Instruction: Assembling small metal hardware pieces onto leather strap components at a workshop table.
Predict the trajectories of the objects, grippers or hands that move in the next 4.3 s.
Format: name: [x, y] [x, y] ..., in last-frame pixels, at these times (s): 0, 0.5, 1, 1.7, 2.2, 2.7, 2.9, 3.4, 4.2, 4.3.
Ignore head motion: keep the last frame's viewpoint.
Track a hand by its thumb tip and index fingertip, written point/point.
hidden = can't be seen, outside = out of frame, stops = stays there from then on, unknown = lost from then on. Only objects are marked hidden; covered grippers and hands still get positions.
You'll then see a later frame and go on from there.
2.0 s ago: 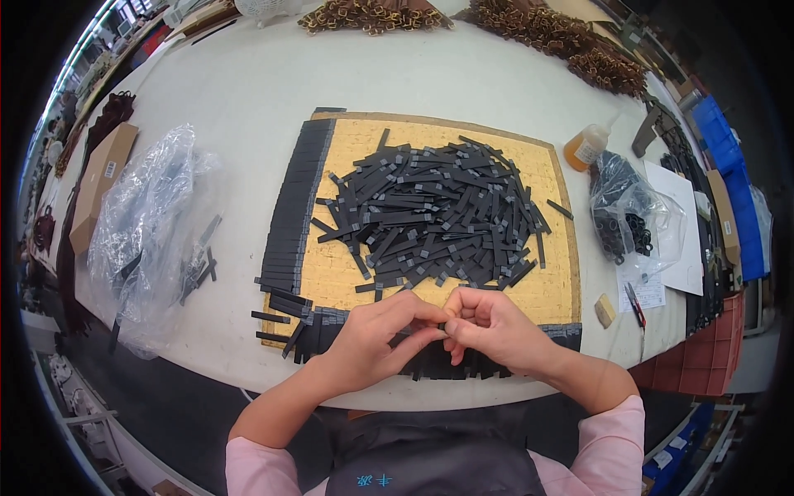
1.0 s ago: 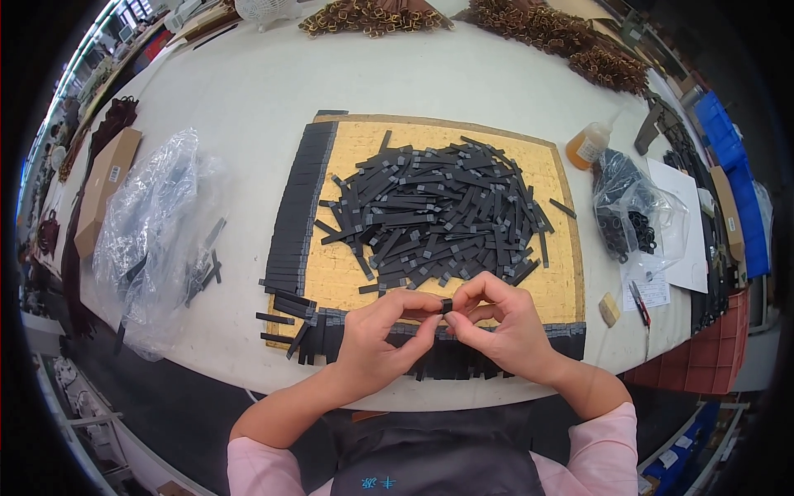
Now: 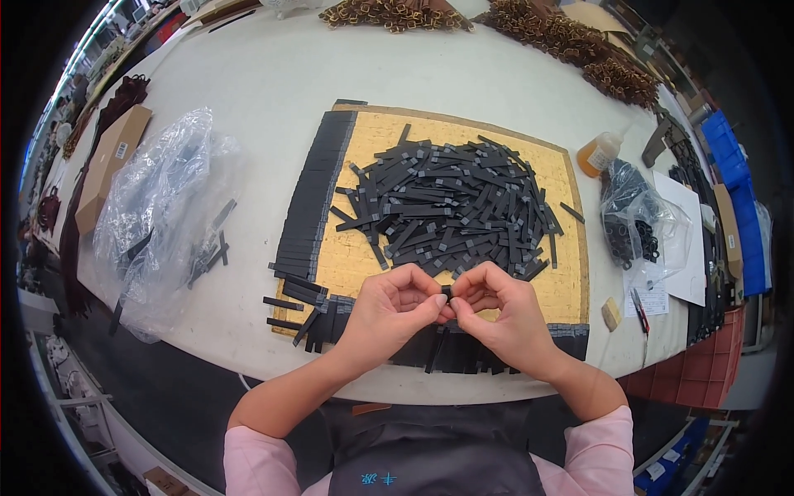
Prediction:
black leather strip: [447, 293] [448, 291] [449, 288] [495, 288] hidden hidden hidden hidden hidden hidden
black leather strip: hidden hidden hidden hidden [353, 275] [364, 298] [380, 299] [371, 296] [517, 303] [526, 298]
left hand: [443, 298]/[439, 298] [443, 298]/[440, 298] [442, 301]/[439, 296] [483, 307]/[487, 296] [411, 465]/[434, 345] [197, 252]/[199, 207] [287, 219]/[295, 213] [322, 243]/[322, 242] [443, 301]/[455, 280] [450, 296]/[461, 288]
right hand: [454, 307]/[459, 295] [450, 294]/[459, 294] [461, 297]/[456, 290] [503, 305]/[500, 292] [657, 221]/[659, 216] [438, 272]/[436, 263] [412, 280]/[400, 275] [414, 288]/[409, 281] [477, 285]/[485, 280] [497, 263]/[486, 269]

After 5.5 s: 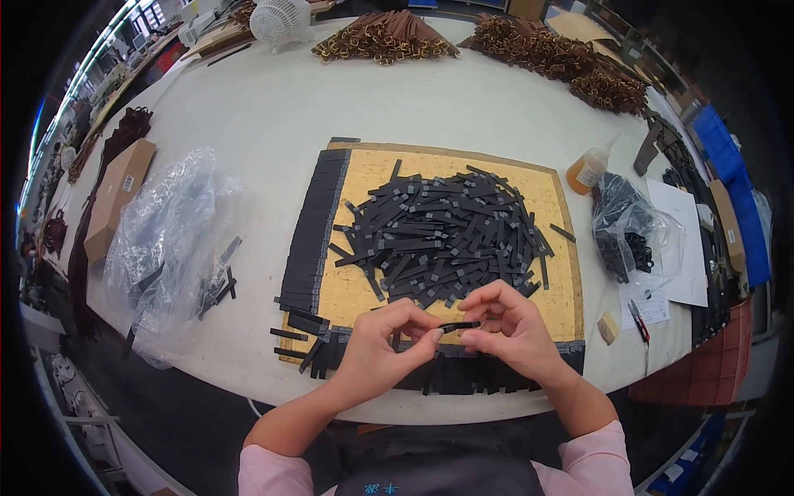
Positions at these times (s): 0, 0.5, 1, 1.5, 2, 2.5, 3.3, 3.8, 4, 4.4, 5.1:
black leather strip: [459, 326] [440, 340] [443, 339] [445, 340] [446, 337] [451, 338] [463, 347] [461, 340] [461, 339] [470, 338] [471, 343]
left hand: [437, 335]/[438, 327] [439, 345]/[435, 341] [439, 343]/[434, 341] [439, 341]/[433, 341] [439, 338]/[433, 340] [439, 340]/[434, 340] [447, 358]/[448, 349] stops
right hand: [465, 328]/[465, 318] [459, 350]/[455, 343] [452, 341]/[454, 340] [448, 338]/[452, 341] [447, 336]/[452, 339] [445, 338]/[452, 340] [459, 356]/[471, 348] [462, 357]/[466, 345] [463, 358]/[465, 342] [465, 358]/[470, 347] [461, 361]/[467, 353]

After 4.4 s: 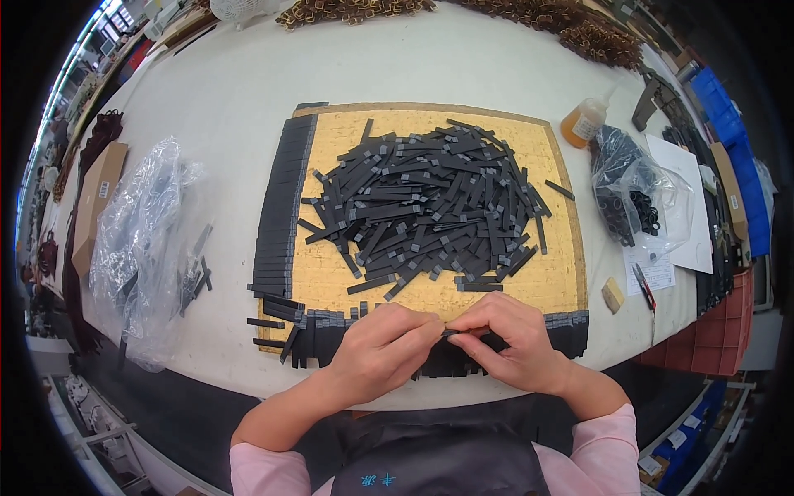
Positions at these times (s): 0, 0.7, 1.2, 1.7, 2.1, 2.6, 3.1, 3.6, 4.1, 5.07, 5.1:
black leather strip: [449, 332] [446, 333] [442, 336] [442, 326] [444, 328] [441, 328] [441, 322] [434, 315] [429, 296] [421, 293] [420, 295]
left hand: [426, 341]/[439, 327] [429, 338]/[437, 329] [435, 342]/[440, 327] [434, 336]/[437, 317] [432, 336]/[434, 324] [431, 336]/[430, 328] [428, 331]/[431, 320] [422, 318]/[429, 307] [416, 310]/[419, 300] [415, 301]/[417, 297] [414, 302]/[416, 298]
right hand: [454, 339]/[459, 327] [451, 342]/[456, 334] [443, 334]/[452, 333] [453, 322]/[442, 322] [448, 330]/[445, 325] [438, 329]/[440, 326] [441, 321]/[442, 319] [446, 325]/[446, 310] [438, 304]/[438, 294] stops

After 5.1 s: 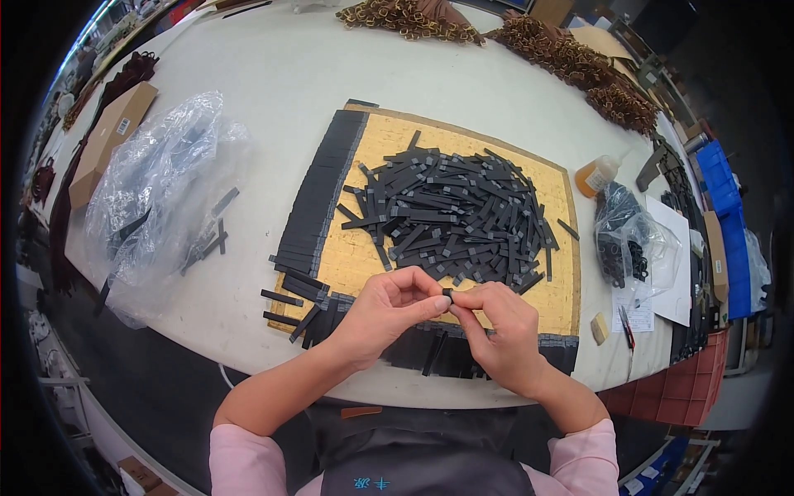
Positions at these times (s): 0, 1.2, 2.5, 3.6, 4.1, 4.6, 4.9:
black leather strip: [448, 295] [438, 291] [451, 291] [453, 311] [457, 314] [453, 302] [451, 300]
left hand: [443, 300]/[443, 298] [438, 293]/[438, 298] [442, 304]/[444, 279] [444, 318]/[455, 297] [445, 324]/[457, 298] [441, 312]/[444, 301] [441, 309]/[443, 302]
right hand: [457, 309]/[461, 296] [435, 309]/[444, 287] [458, 286]/[446, 275] [459, 305]/[452, 308] [468, 316]/[458, 309] [463, 314]/[463, 307] [460, 310]/[460, 305]

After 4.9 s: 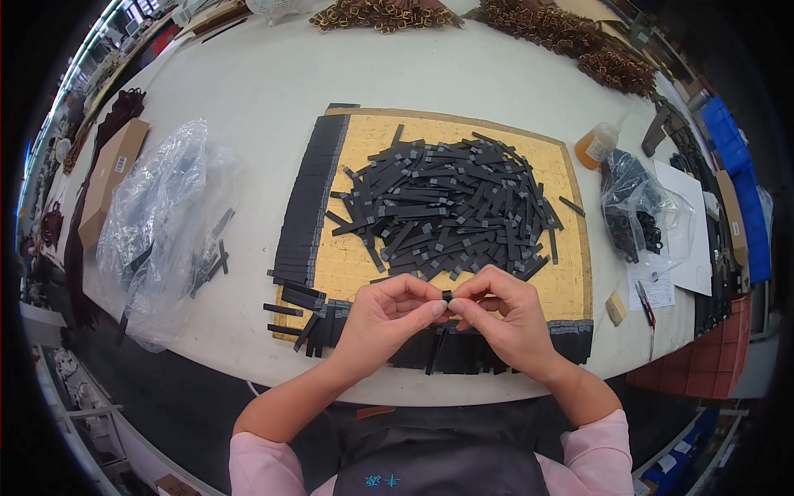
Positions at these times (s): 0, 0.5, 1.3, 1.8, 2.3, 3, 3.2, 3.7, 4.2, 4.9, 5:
black leather strip: [447, 296] [442, 294] [437, 288] [435, 302] [646, 224] hidden hidden hidden hidden hidden hidden
black leather strip: [303, 289] [303, 289] [303, 289] [303, 289] [298, 287] [292, 284] [288, 264] [361, 289] [466, 289] stops
left hand: [436, 306]/[439, 298] [437, 301]/[439, 294] [430, 298]/[433, 294] [430, 310]/[430, 304] [300, 226]/[308, 221] [276, 274]/[274, 265] [271, 278]/[269, 277] [339, 290]/[339, 283] [454, 284]/[470, 264] [450, 306]/[451, 294] [446, 301]/[447, 291]
right hand: [456, 306]/[456, 300] [446, 290]/[450, 294] [450, 297]/[453, 291] [453, 313]/[457, 305] [653, 233]/[656, 231] [321, 297]/[315, 285] [305, 287]/[303, 274] [379, 299]/[380, 289] [486, 296]/[477, 292] [472, 311]/[464, 287] [475, 303]/[471, 282]

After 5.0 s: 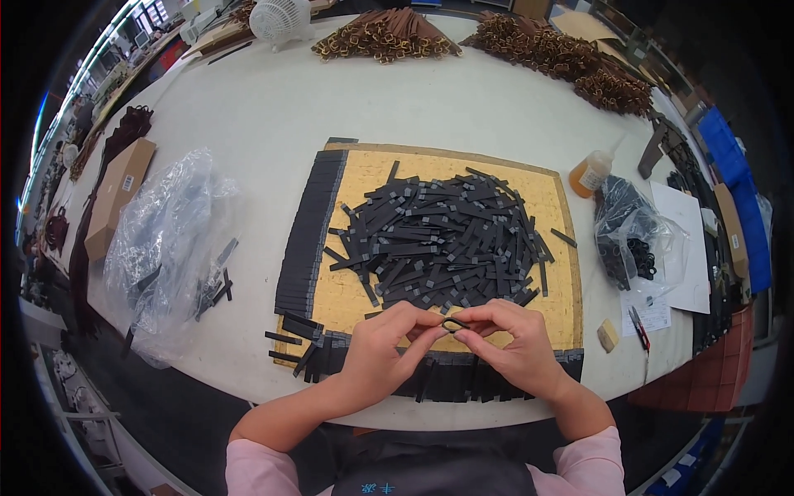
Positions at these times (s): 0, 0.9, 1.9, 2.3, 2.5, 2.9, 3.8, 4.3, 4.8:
black leather strip: [453, 321] [454, 328] [453, 327] [454, 328] [454, 328] [458, 322] [439, 307] [445, 309] [449, 341]
left hand: [436, 333]/[436, 324] [445, 334]/[446, 331] [445, 329]/[448, 327] [445, 328]/[450, 328] [446, 328]/[451, 324] [448, 332]/[452, 322] [432, 316]/[434, 310] [433, 314]/[440, 307] [437, 346]/[441, 340]
right hand: [463, 336]/[460, 316] [461, 334]/[467, 326] [464, 329]/[468, 324] [463, 328]/[469, 324] [464, 325]/[469, 324] [464, 314]/[464, 321] [437, 328]/[441, 331] [442, 324]/[445, 326] [457, 341]/[443, 332]

